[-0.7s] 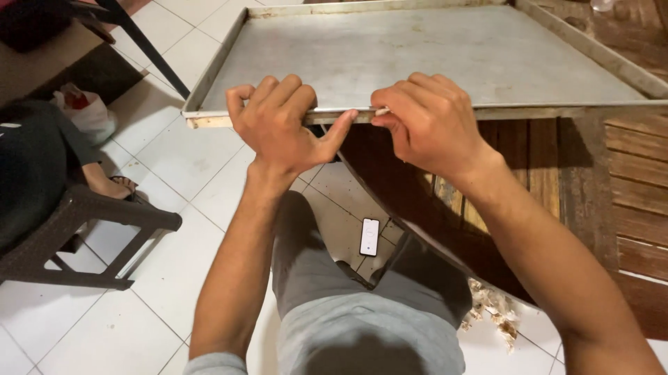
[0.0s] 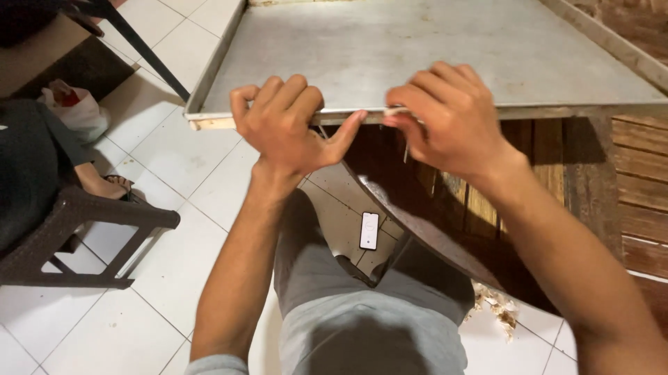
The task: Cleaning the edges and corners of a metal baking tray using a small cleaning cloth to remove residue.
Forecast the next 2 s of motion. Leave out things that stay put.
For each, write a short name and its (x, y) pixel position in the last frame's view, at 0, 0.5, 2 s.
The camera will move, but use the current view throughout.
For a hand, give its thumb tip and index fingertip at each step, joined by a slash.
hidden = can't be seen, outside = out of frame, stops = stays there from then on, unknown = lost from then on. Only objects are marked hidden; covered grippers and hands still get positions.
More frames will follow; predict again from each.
metal baking tray: (407, 56) (408, 54) (435, 52)
small white cleaning cloth: (396, 111) (461, 112) (391, 117)
left hand: (363, 103)/(312, 122) (357, 115)/(313, 132) (274, 92)/(261, 130)
right hand: (381, 114)/(389, 107) (453, 110)/(458, 111) (386, 122)/(410, 124)

